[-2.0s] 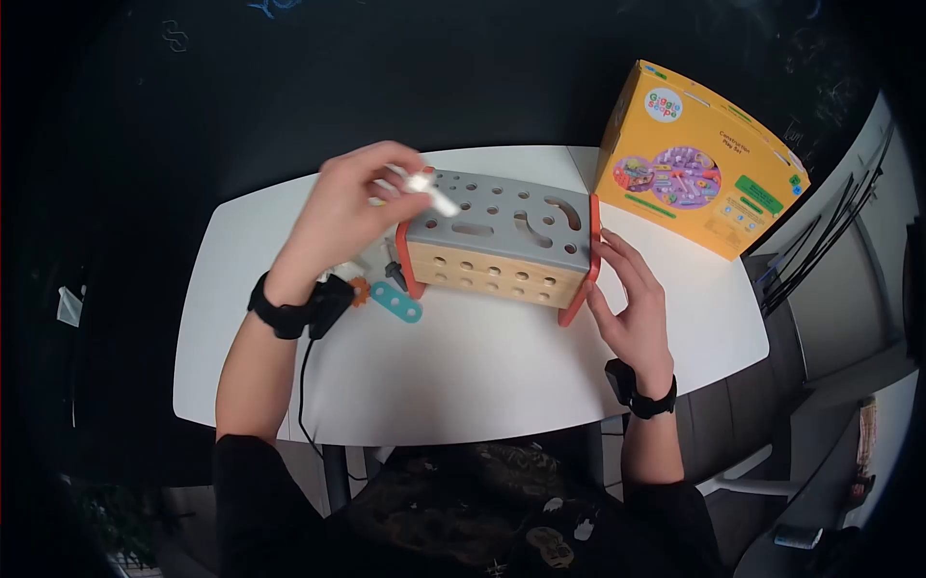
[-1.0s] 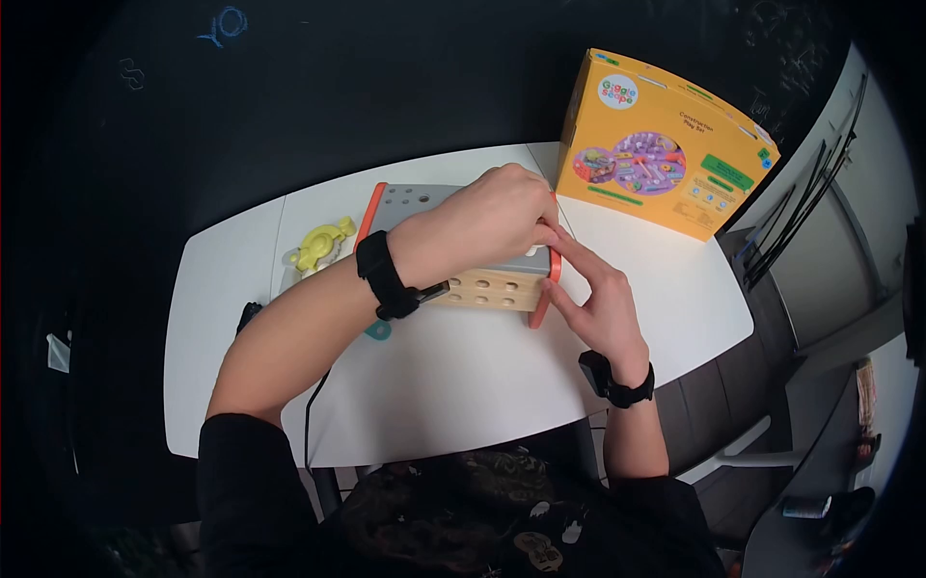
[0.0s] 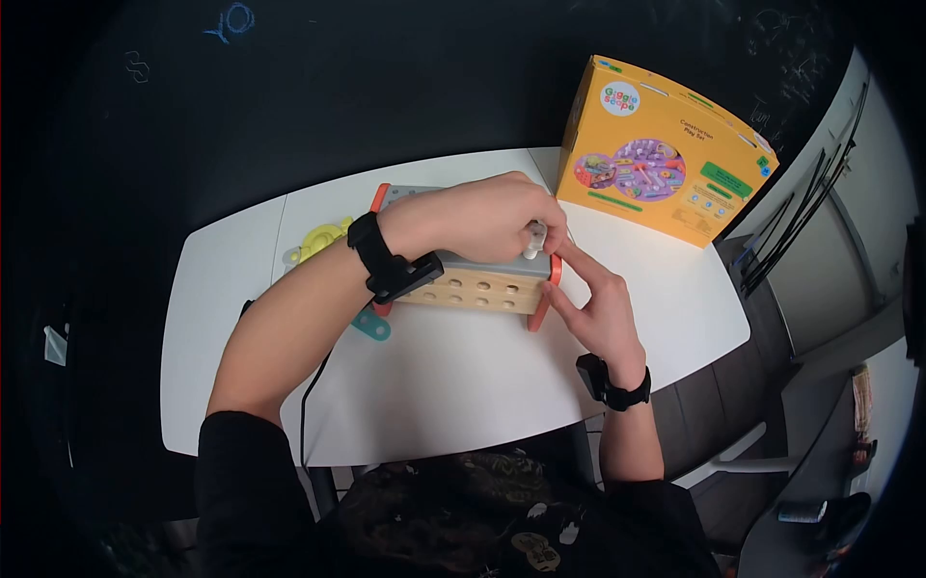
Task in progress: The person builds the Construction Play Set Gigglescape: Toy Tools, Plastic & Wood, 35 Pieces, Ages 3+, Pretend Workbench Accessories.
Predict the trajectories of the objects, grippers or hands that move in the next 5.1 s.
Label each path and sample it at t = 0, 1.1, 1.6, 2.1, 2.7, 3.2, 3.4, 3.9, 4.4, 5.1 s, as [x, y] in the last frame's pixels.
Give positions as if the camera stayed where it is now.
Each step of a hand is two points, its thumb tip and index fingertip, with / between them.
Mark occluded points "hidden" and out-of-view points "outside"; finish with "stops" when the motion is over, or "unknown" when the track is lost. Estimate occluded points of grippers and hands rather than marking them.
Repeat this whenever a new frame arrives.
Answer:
left hand: [523, 231]/[542, 245] [537, 235]/[522, 229] [532, 235]/[533, 245] [537, 239]/[532, 239] [534, 245]/[520, 232] [522, 246]/[531, 254] [541, 225]/[532, 220] [519, 240]/[526, 248] [532, 241]/[518, 235] [541, 232]/[530, 228]

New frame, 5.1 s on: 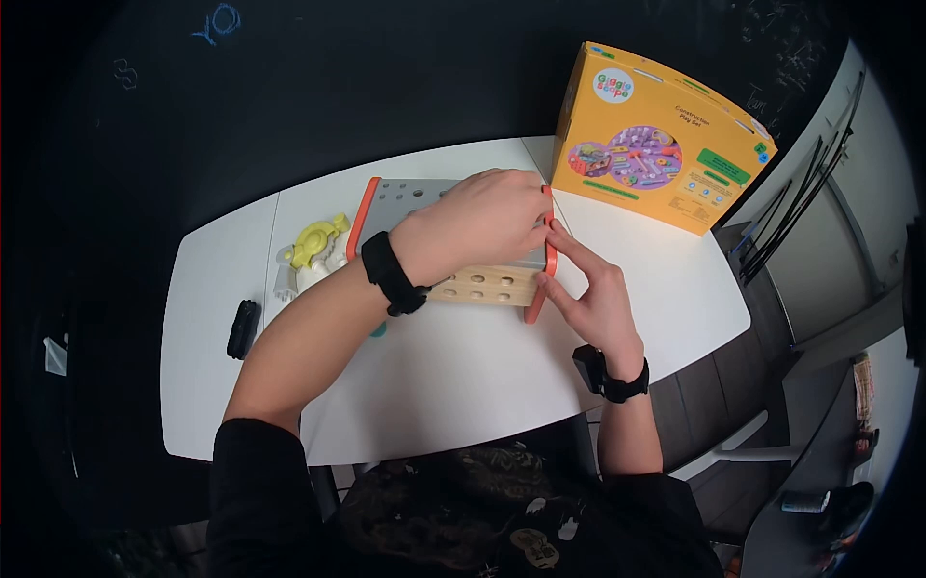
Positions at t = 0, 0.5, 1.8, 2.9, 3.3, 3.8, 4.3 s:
white toy bolt: hidden [528, 246] [534, 247] hidden hidden [527, 269] [527, 269]
left hand: [535, 222]/[524, 219] [520, 233]/[532, 241] [527, 207]/[530, 213] [527, 238]/[516, 233] [527, 241]/[515, 231] [373, 208]/[371, 205] [339, 289]/[354, 280]
right hand: [546, 273]/[550, 229] [544, 274]/[549, 230] [545, 272]/[550, 229] [545, 274]/[549, 229] [541, 285]/[548, 237] [534, 326]/[556, 269] [515, 334]/[547, 276]

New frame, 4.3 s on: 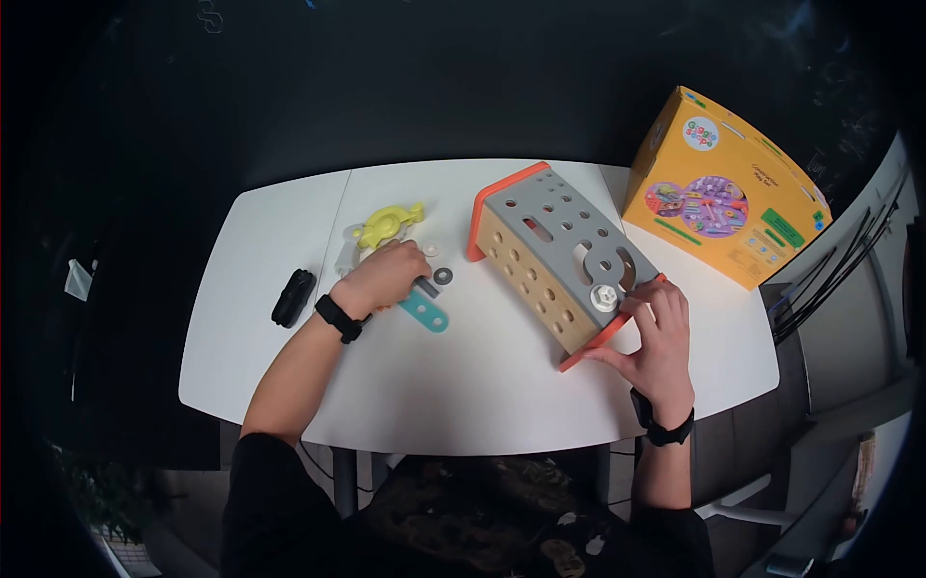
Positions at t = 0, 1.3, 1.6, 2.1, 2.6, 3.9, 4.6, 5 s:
wooden toy toolbox with orange ends: [561, 263] [572, 256] [585, 265] [611, 264] [608, 273] [559, 306] stops
gray toy bolt: [425, 285] [555, 297] [539, 275] stops
gray toy nut: [443, 275] [443, 275] [443, 275] [443, 275] [443, 275] [443, 275] [484, 244] [518, 220]
left hand: [404, 279]/[420, 274] [554, 311]/[538, 287] [510, 315]/[526, 277] [511, 274]/[556, 280] [508, 268]/[537, 249] [442, 307]/[451, 291] [460, 267]/[469, 258] [512, 234]/[510, 215]
right hand: [584, 357]/[625, 307] [596, 345]/[626, 308] [635, 348]/[657, 305] [658, 337]/[655, 325] [693, 287]/[684, 265] [582, 185]/[585, 188] [571, 199]/[572, 182] [544, 235]/[540, 207]

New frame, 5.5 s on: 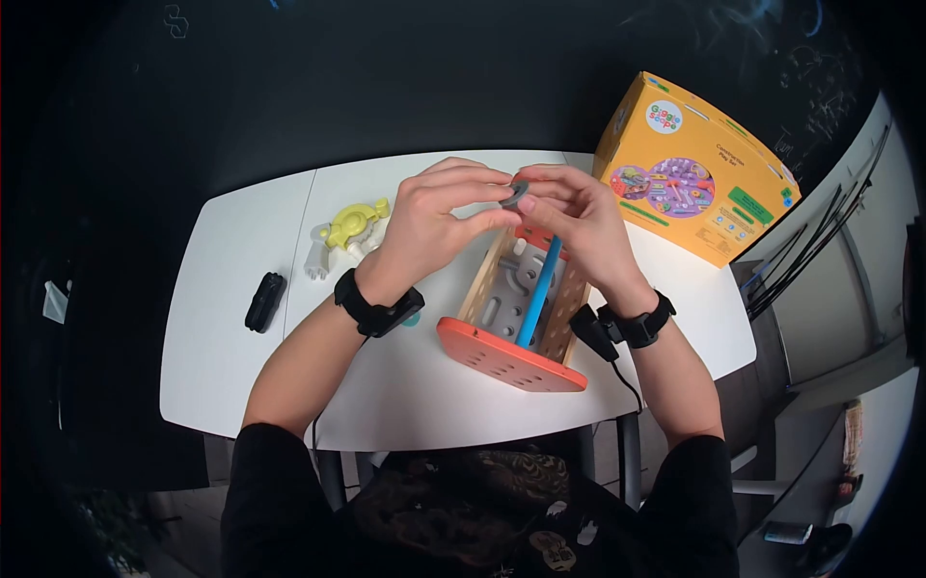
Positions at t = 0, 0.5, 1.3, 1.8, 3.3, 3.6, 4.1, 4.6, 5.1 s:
gray toy nut: [514, 195] hidden hidden hidden [515, 266] stops
left hand: [511, 213]/[510, 189] [491, 240]/[482, 249] [497, 250]/[480, 263] [499, 250]/[482, 263] [500, 247]/[487, 254] stops
right hand: [523, 197]/[519, 179] [572, 253]/[578, 249] [529, 268]/[536, 260] [521, 262]/[525, 257] [520, 260]/[522, 263] [516, 250]/[519, 262] [514, 245]/[518, 267] [513, 248]/[519, 267] [512, 257]/[520, 260]

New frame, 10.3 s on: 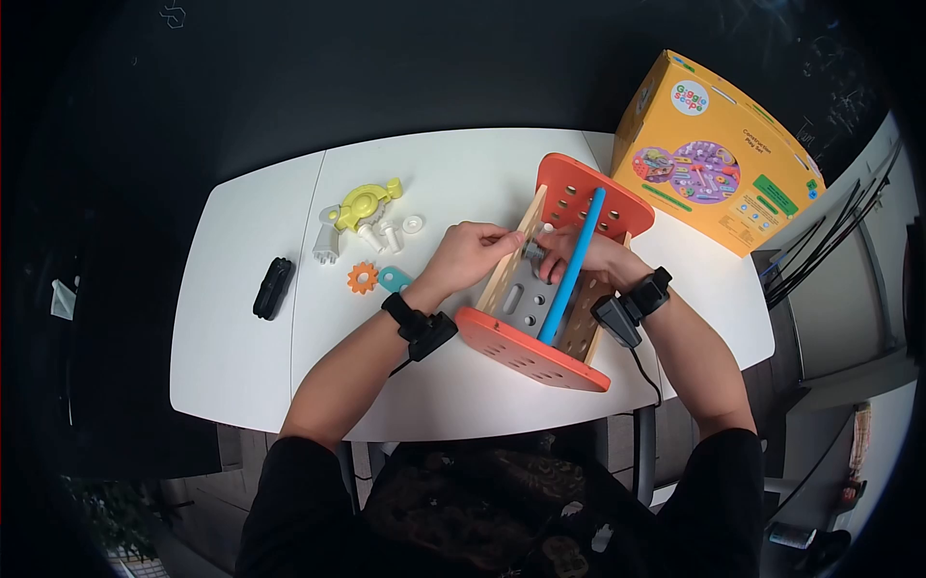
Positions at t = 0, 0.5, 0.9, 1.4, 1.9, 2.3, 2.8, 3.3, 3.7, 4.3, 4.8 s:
right hand: [534, 234]/[535, 250] [533, 239]/[535, 250] [527, 245]/[533, 253] [528, 234]/[532, 251] [529, 232]/[533, 250] [532, 234]/[535, 255] [529, 244]/[535, 254] [535, 243]/[539, 252] [613, 239]/[606, 230] [650, 229]/[653, 210] [657, 225]/[632, 259]

